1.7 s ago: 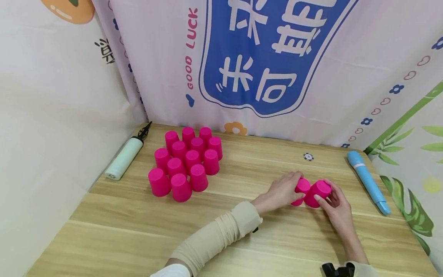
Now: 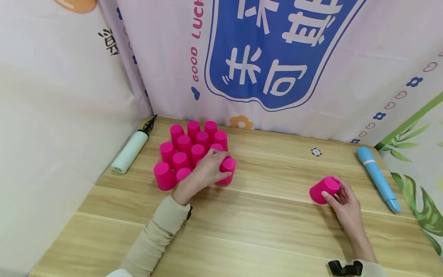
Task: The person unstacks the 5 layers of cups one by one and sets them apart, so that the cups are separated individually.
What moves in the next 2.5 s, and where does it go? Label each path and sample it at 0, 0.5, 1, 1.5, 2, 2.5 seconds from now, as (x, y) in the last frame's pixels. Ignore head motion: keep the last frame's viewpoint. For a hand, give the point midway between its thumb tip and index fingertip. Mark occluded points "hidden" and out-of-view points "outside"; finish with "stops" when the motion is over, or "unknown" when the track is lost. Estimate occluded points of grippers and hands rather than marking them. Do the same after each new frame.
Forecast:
pink plastic cup: (324, 190) (324, 190) (324, 190) (287, 185) (228, 196) (222, 196)
right hand: (322, 184) (322, 184) (322, 184) (286, 179) (222, 190) (215, 192)

